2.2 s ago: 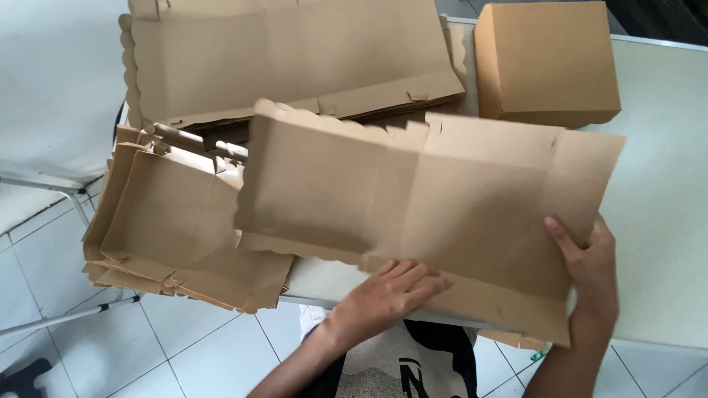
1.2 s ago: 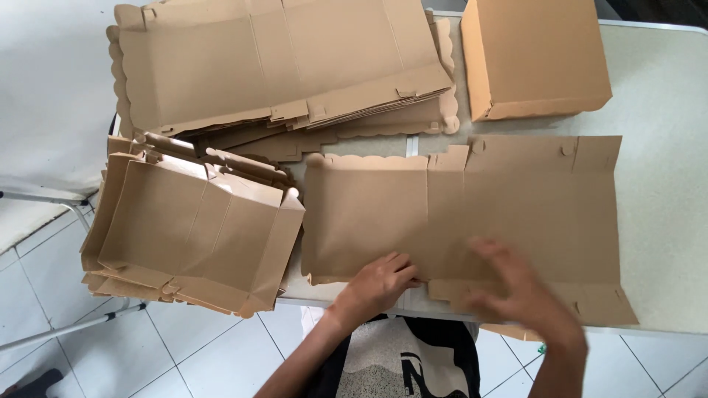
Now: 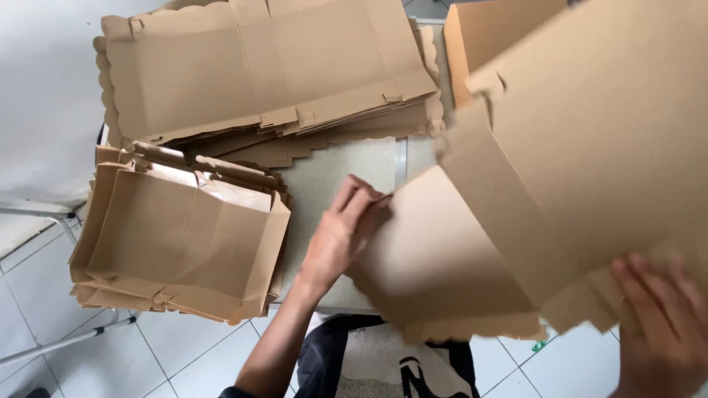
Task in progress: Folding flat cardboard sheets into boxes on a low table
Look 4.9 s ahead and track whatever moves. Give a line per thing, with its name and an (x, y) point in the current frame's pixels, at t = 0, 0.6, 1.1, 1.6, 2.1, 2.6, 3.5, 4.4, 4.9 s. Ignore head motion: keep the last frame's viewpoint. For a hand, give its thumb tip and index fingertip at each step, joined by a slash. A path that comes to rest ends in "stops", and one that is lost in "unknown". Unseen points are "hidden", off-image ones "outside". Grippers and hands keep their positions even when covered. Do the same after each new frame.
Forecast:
flat brown cardboard box blank: (542, 193) (384, 151) (390, 146) stops
left hand: (378, 209)/(386, 200) (352, 229)/(330, 194) (394, 233)/(370, 193) (388, 228)/(370, 193) (376, 221)/(348, 185) (361, 217)/(350, 187) (342, 228)/(344, 195) (340, 240)/(346, 205) (337, 267)/(344, 227)
right hand: (624, 273)/(618, 260) (436, 216)/(460, 178) (388, 227)/(418, 185) (401, 220)/(419, 185) (402, 223)/(422, 184) (370, 226)/(372, 187) (350, 243)/(347, 190) stops

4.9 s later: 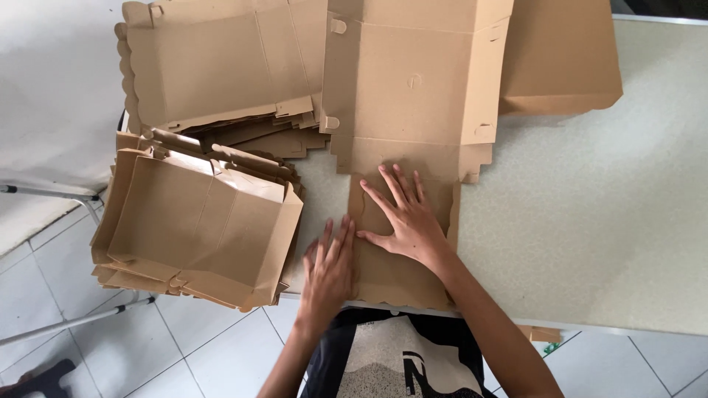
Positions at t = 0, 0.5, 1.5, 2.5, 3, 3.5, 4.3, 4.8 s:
left hand: (345, 262)/(354, 223) (349, 232)/(359, 194) (348, 226)/(357, 191) (355, 227)/(362, 191) (374, 217)/(365, 192) (443, 262)/(441, 209) (454, 244)/(453, 205) (448, 241)/(450, 205)
right hand: (361, 239)/(361, 181) (359, 238)/(360, 183) (359, 238)/(360, 182) (363, 233)/(362, 182) (477, 223)/(478, 200) (440, 260)/(443, 225) (460, 184)/(484, 188) (453, 234)/(480, 235)

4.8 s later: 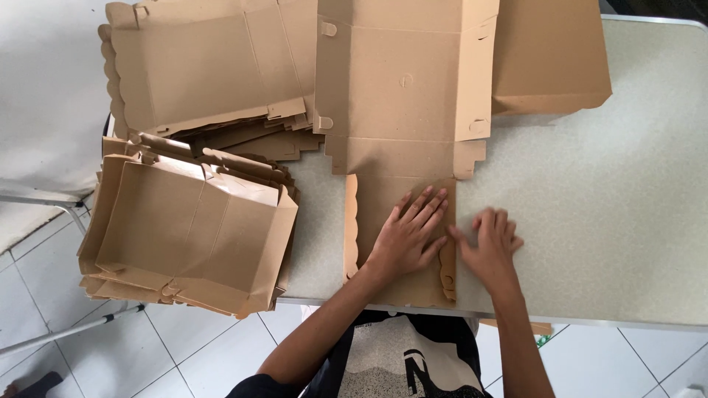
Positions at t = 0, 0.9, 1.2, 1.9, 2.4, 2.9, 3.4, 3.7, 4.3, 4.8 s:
left hand: (446, 239)/(447, 203) (450, 241)/(444, 212) (449, 238)/(445, 207) (441, 241)/(446, 212) (353, 268)/(353, 234) (368, 257)/(364, 223) (362, 283)/(364, 245) (361, 258)/(365, 224) (362, 227)/(364, 194) (359, 262)/(364, 230)
right hand: (450, 232)/(476, 232) (453, 184)/(486, 181) (450, 189)/(480, 190) (454, 268)/(464, 260) (447, 276)/(445, 242) (398, 268)/(396, 222) (362, 286)/(364, 227) (359, 285)/(362, 226) (358, 278)/(365, 224) (360, 277)/(365, 223)

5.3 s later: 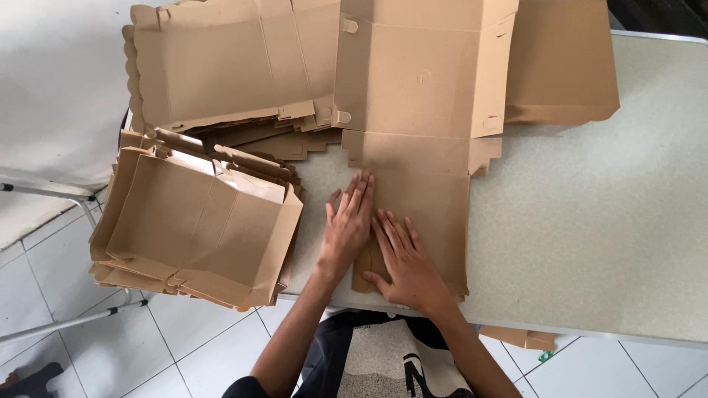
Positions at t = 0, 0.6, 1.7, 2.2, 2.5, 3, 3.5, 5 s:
left hand: (367, 212)/(372, 179) (389, 246)/(384, 212) (453, 280)/(453, 229) (453, 280)/(452, 228) (454, 278)/(452, 226) (451, 277)/(454, 227) (452, 274)/(455, 229) (454, 280)/(452, 228)
right hand: (359, 275)/(369, 221) (476, 293)/(472, 269) (453, 303)/(455, 278) (456, 294)/(458, 288) (451, 300)/(452, 287) (450, 292)/(474, 271) (449, 259)/(465, 239) (451, 287)/(472, 280)

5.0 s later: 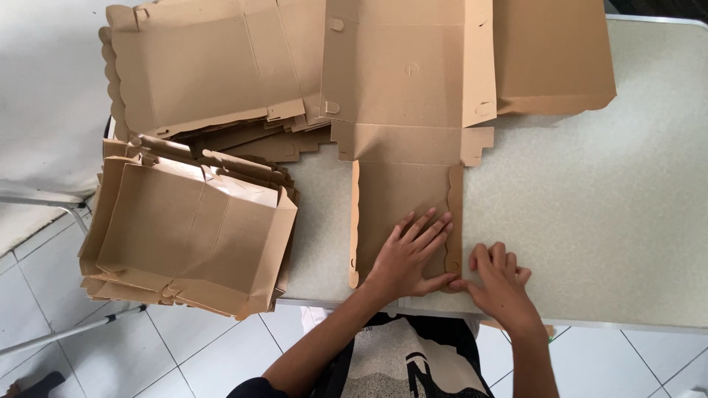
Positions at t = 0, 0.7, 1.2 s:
right hand: (452, 282)/(473, 274) (448, 212)/(436, 184) (461, 230)/(435, 199)

